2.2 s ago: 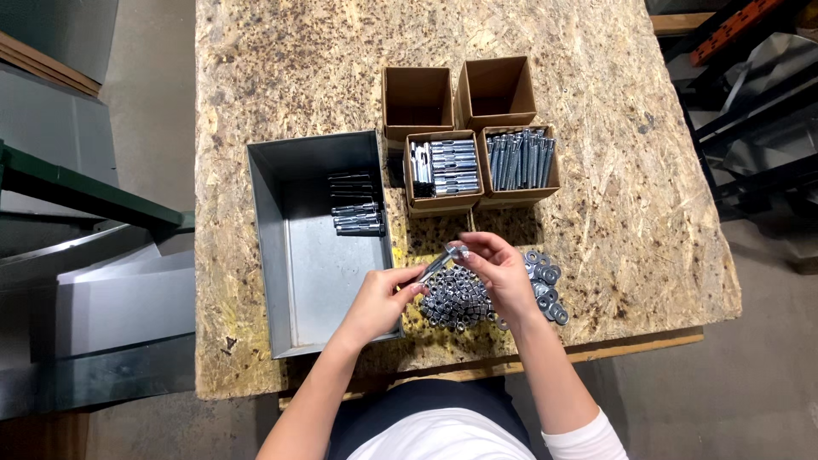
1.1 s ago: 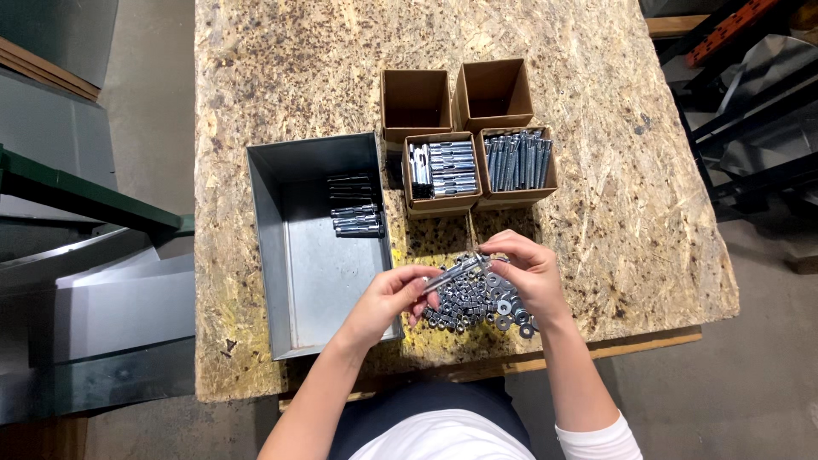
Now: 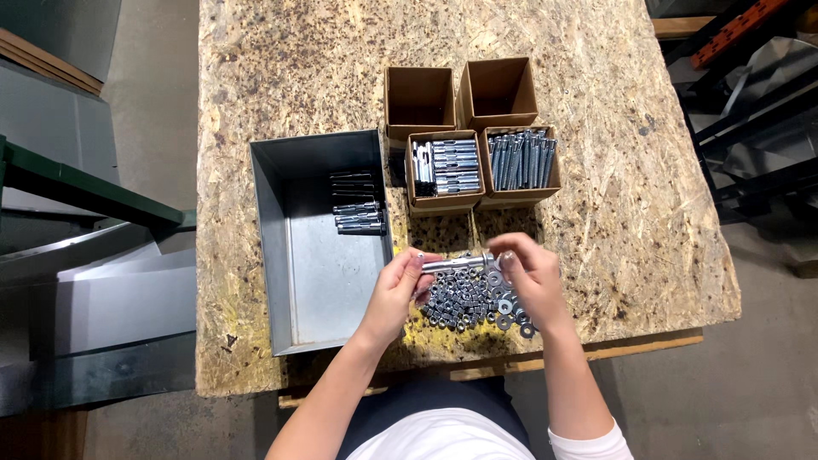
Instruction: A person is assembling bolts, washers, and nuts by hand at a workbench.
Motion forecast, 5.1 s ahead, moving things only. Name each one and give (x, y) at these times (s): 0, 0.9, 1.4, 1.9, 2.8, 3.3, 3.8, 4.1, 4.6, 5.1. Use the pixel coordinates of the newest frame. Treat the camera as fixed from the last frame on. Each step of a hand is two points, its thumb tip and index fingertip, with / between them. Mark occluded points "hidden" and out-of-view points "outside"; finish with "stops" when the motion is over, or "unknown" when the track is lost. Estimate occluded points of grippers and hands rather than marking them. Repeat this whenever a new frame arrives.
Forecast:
sleeved bolt with washer and nut: (455, 264) (456, 267) (456, 270) (438, 275) (442, 295) (423, 296) (348, 269) (351, 258) (368, 252) (369, 243)
left hand: (420, 257)/(441, 263) (421, 256)/(444, 261) (421, 256)/(445, 261) (410, 269)/(425, 271) (431, 301)/(436, 297) (414, 303)/(421, 287) (358, 274)/(363, 265) (349, 261)/(351, 258) (361, 249)/(363, 249) (359, 242)/(360, 237)
right hand: (501, 252)/(489, 259) (499, 258)/(486, 264) (495, 264)/(489, 267) (474, 266)/(474, 287) (477, 281)/(471, 285) (444, 286)/(450, 290) (430, 296)/(429, 289) (443, 295)/(439, 293) (455, 298)/(450, 298) (459, 300)/(455, 305)

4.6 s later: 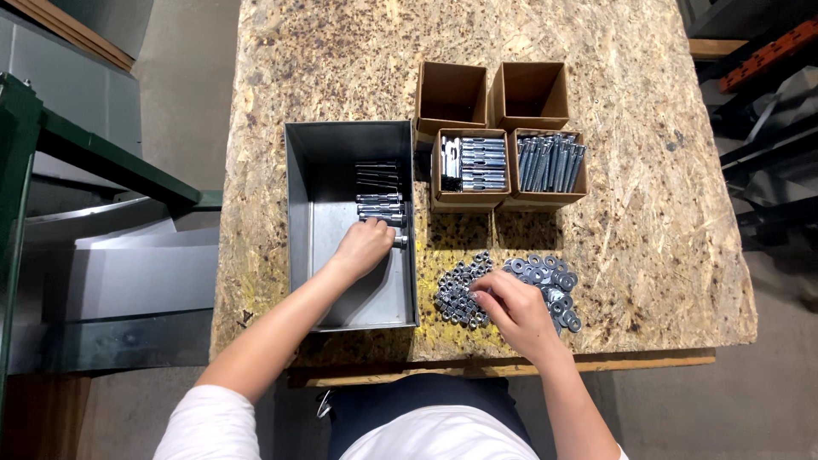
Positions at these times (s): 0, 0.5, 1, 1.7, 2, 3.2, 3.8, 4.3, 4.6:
slotted metal sleeve: hidden hidden hidden hidden hidden hidden (458, 162) (467, 141) (490, 194)
steel bolt: hidden hidden hidden hidden (553, 157) (554, 224) (553, 230) (553, 229) (540, 227)
left hand: (380, 239)/(382, 238) (378, 232)/(380, 227) (374, 213)/(370, 204) (470, 171)/(473, 163) (470, 180)/(467, 160) (473, 176)/(468, 163) (473, 189)/(464, 171) (469, 153)/(461, 148) (467, 197)/(472, 186)
right hand: (476, 290)/(471, 290) (480, 293)/(476, 298) (489, 290)/(485, 293) (563, 174)/(570, 161) (535, 163)/(545, 147) (583, 233)/(588, 233) (582, 239)/(585, 239) (580, 241)/(584, 239) (558, 246)/(554, 236)

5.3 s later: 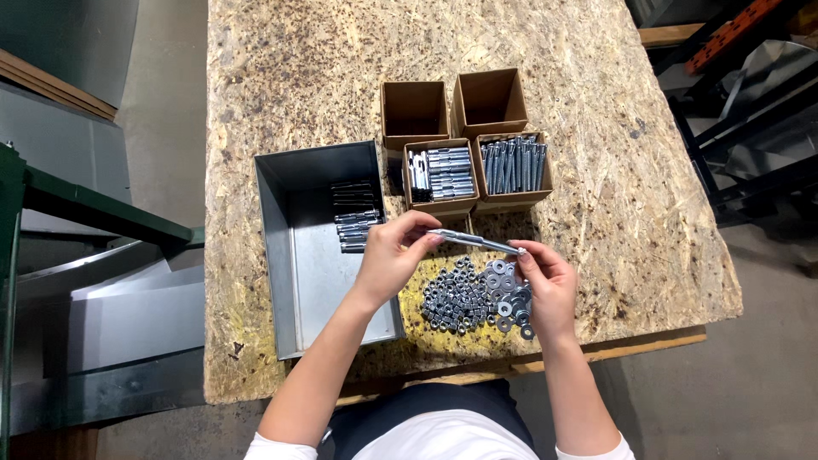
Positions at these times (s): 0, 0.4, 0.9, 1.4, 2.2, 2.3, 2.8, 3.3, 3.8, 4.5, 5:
slotted metal sleeve: (458, 238) (465, 242) (458, 245) (447, 248) (467, 268) (469, 266) (467, 272) (464, 270) (465, 264) (466, 254) (456, 252)
steel bolt: (498, 247) (472, 250) (459, 248) (447, 248) (467, 268) (469, 266) (467, 272) (464, 270) (465, 264) (469, 252) (460, 248)
flat steel washer: hidden hidden hidden (498, 267) (494, 250) (493, 251) (482, 255) (477, 250) (483, 247) (489, 234) (480, 233)
left hand: (442, 237)/(443, 226) (464, 242)/(461, 220) (470, 259)/(473, 245) (445, 267)/(450, 249) (449, 283)/(461, 278) (451, 283)/(464, 277) (457, 282)/(470, 279) (456, 278)/(474, 270) (456, 281)/(468, 257) (446, 267)/(459, 253) (435, 258)/(454, 254)
right hand: (519, 251)/(513, 240) (489, 260)/(475, 243) (460, 274)/(473, 244) (503, 277)/(509, 262) (502, 254)/(505, 245) (499, 255)/(500, 241) (485, 259)/(482, 246) (483, 252)/(480, 243) (489, 252)/(485, 239) (516, 246)/(513, 222) (475, 277)/(477, 272)

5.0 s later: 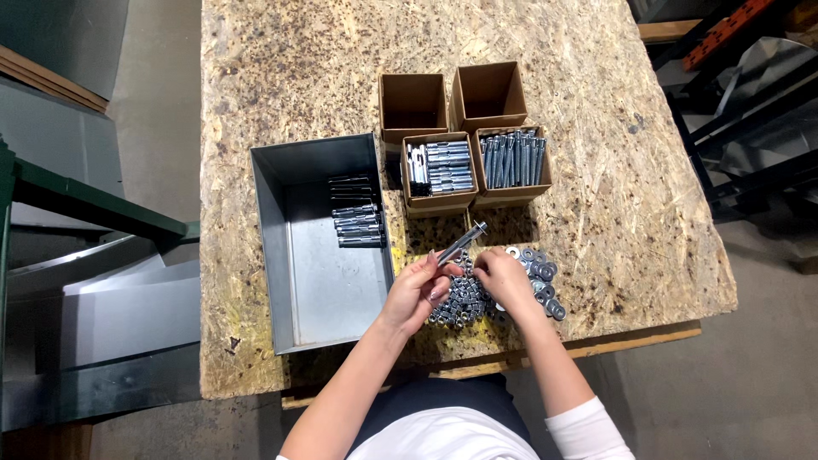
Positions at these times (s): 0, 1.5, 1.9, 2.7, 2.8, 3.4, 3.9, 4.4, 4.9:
flat steel washer: (481, 229) (491, 255) (496, 251) (496, 249) (491, 245) (494, 252) (498, 255) (490, 253) hidden
steel hex nut: (478, 266) (496, 255) (501, 250) (501, 248) (497, 245) (499, 252) (502, 253) (493, 252) (486, 254)
left hand: (435, 254)/(454, 250) (438, 231)/(444, 266) (450, 240)/(449, 269) (446, 234)/(450, 259) (439, 233)/(443, 258) (445, 235)/(445, 262) (450, 240)/(449, 267) (439, 244)/(443, 270) (431, 248)/(430, 274)
right hand: (475, 273)/(477, 268) (495, 262)/(496, 248) (501, 250)/(496, 246) (501, 240)/(500, 274) (499, 246)/(495, 257) (503, 252)/(495, 251) (505, 250)/(498, 261) (496, 242)/(497, 266) (488, 246)/(491, 272)

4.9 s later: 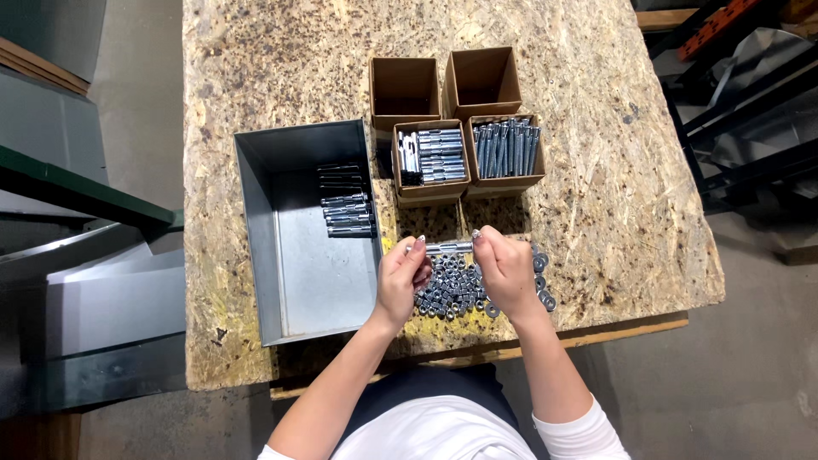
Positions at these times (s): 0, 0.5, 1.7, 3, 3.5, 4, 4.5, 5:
slotted metal sleeve: (447, 248) (445, 251) (395, 279) (363, 254) (362, 243) (363, 244) (357, 260) (364, 245)
steel bolt: (445, 248) (445, 251) (395, 279) (363, 254) (362, 243) (363, 244) (357, 260) (364, 245)
steel hex nut: (476, 245) (472, 252) (403, 267) (376, 255) (375, 257) (374, 259) (374, 262) (376, 245)
left hand: (420, 239)/(419, 266) (419, 238)/(416, 266) (386, 292)/(392, 278) (352, 251)/(355, 251) (352, 244)/(355, 242) (352, 245)/(351, 237) (348, 231)/(349, 227) (354, 245)/(359, 245)
right hand: (478, 238)/(481, 264) (471, 255)/(472, 258) (404, 266)/(416, 275) (435, 264)/(443, 283) (438, 265)/(445, 284) (446, 265)/(451, 283) (487, 249)/(486, 270) (483, 251)/(483, 271)

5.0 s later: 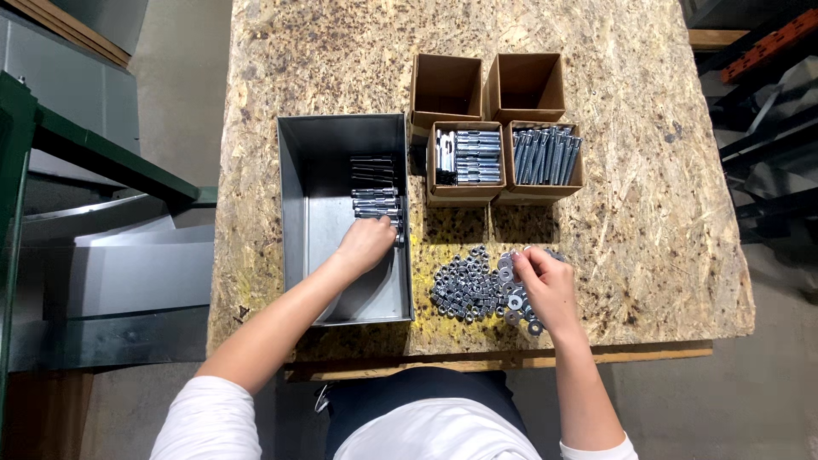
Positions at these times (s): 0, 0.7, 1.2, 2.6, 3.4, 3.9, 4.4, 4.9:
slotted metal sleeve: hidden hidden hidden (447, 189) (489, 231) (497, 239) (469, 225) (473, 240)
steel bolt: hidden hidden (570, 159) (566, 157) (499, 237) (497, 240) (469, 225) (473, 240)
left hand: (379, 237)/(385, 237) (379, 197)/(369, 195) (464, 162)/(463, 144) (439, 193)/(442, 183) (493, 243)/(494, 224) (493, 260)/(497, 239) (482, 250)/(482, 221) (478, 260)/(486, 235)
right hand: (513, 256)/(511, 276) (527, 246)/(524, 261) (566, 157)/(575, 149) (593, 160)/(596, 159) (515, 247)/(506, 235) (484, 268)/(480, 247) (517, 267)/(518, 240) (531, 268)/(540, 266)

